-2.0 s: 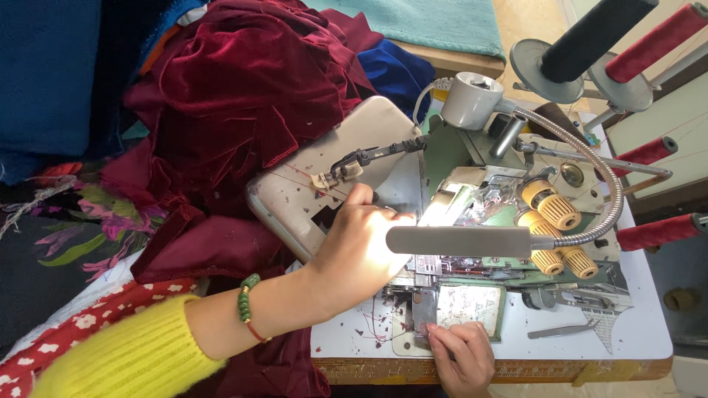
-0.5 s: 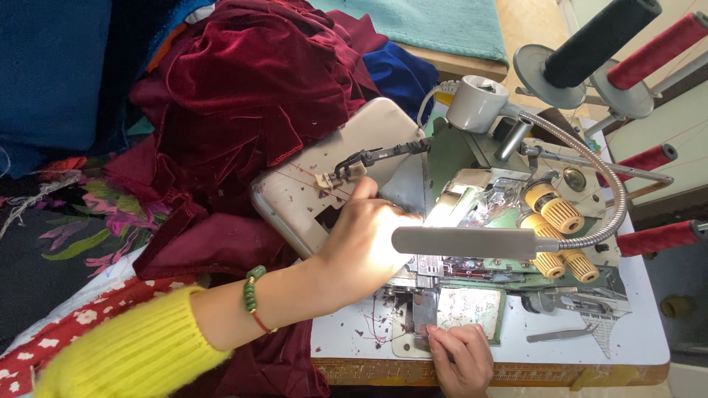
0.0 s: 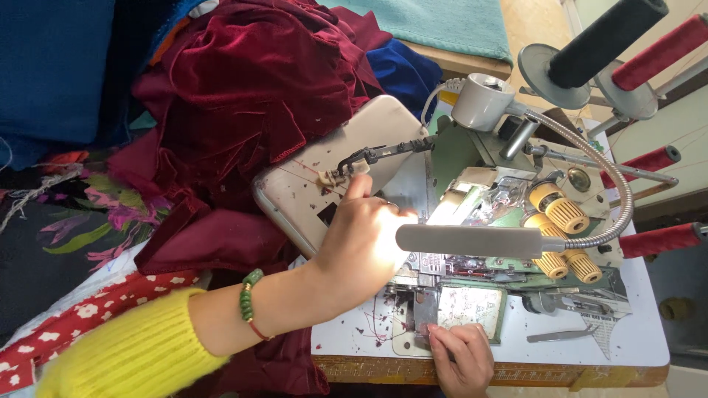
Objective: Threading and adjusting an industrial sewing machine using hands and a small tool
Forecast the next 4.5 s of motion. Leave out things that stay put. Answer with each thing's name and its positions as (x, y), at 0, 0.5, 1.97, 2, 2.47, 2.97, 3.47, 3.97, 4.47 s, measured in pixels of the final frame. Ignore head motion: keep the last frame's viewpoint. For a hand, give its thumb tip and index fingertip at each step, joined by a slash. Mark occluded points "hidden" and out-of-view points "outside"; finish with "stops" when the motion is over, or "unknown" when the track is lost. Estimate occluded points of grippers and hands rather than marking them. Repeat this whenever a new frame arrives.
metal tweezers: (559, 335) (559, 335) (559, 335) (559, 335) (559, 335) (559, 335) (549, 337) (536, 360) (485, 300)
red thread strand: (306, 175) (307, 177) (397, 205) (398, 205) (394, 218) (398, 214) (393, 221) (385, 218) (387, 217)
left hand: (384, 227)/(390, 244) (394, 222)/(389, 249) (369, 191)/(355, 208) (369, 191)/(355, 208) (377, 210)/(365, 223) (338, 226)/(346, 230) (363, 189)/(361, 204) (362, 192)/(356, 204) (366, 198)/(354, 207)

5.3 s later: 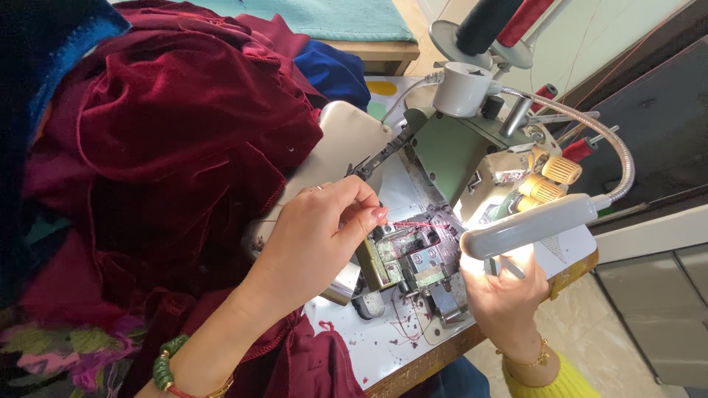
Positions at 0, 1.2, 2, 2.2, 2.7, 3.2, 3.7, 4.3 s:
metal tweezers: (494, 254) (493, 308) (476, 244) (472, 242) (498, 253) (498, 254) (472, 285) (478, 237)
right hand: (462, 247)/(495, 252) (484, 316)/(490, 310) (465, 236)/(479, 257) (465, 228)/(463, 243) (473, 236)/(502, 247) (476, 241)/(501, 246) (474, 298)/(472, 287) (469, 230)/(478, 244)

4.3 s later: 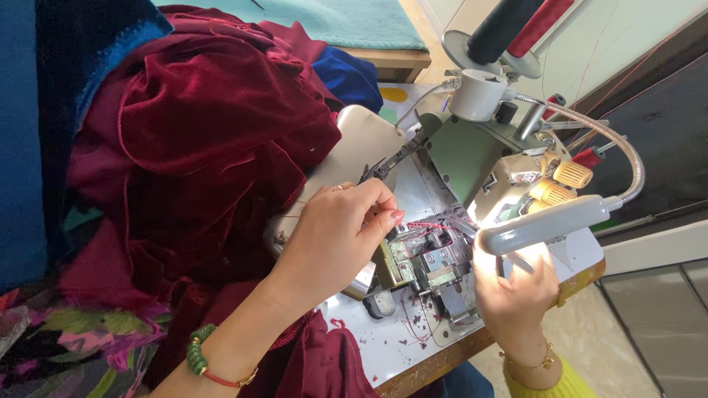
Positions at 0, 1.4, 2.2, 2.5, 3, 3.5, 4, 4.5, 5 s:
metal tweezers: (489, 243) (506, 252) (518, 265) (489, 243) (502, 272) (457, 258) (450, 255) (446, 259) (438, 255)
red thread strand: (424, 224) (428, 226) (427, 225) (423, 226) (418, 227) (404, 228) stops
right hand: (480, 237)/(489, 250) (496, 251)/(513, 256) (502, 262)/(521, 260) (481, 234)/(510, 242) (504, 273)/(523, 281) (471, 295)/(464, 292) (459, 278)/(446, 277) (456, 287)/(447, 286) (450, 275)/(428, 273)

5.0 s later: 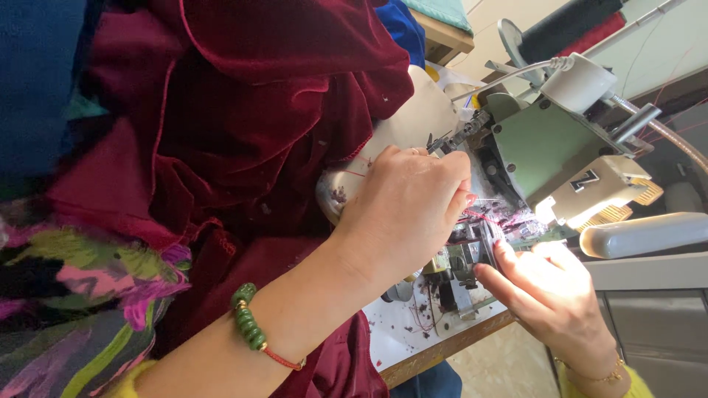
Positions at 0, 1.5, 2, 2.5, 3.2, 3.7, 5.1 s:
metal tweezers: (490, 248) hidden (545, 280) (545, 272) (523, 274) (524, 268) (535, 265)
red thread strand: (478, 212) (491, 178) (508, 189) (497, 192) (497, 192) (508, 198) (511, 205)
left hand: (464, 186)/(448, 196) (459, 181)/(451, 183) (482, 178)/(469, 188) (469, 190)/(455, 206) (473, 189)/(457, 206) (480, 194)/(467, 211) (483, 199)/(466, 211)

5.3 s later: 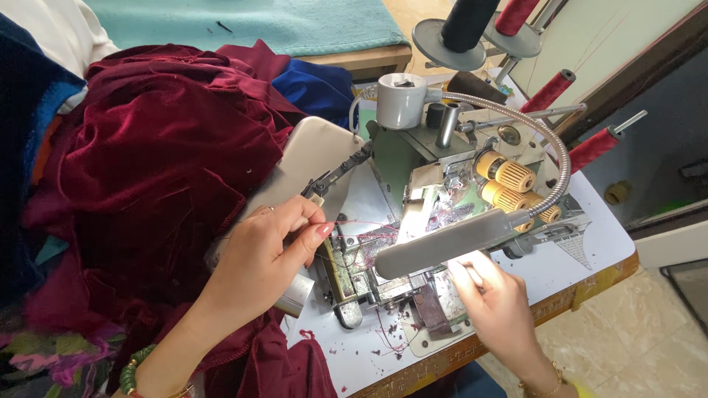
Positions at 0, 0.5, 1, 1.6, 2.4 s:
metal tweezers: (466, 268) (469, 280) (490, 299) (489, 293) (464, 265)
right hand: (456, 268)/(460, 287) (475, 285)/(467, 293) (499, 310)/(485, 317) (502, 300)/(489, 302) (455, 265)/(475, 289)

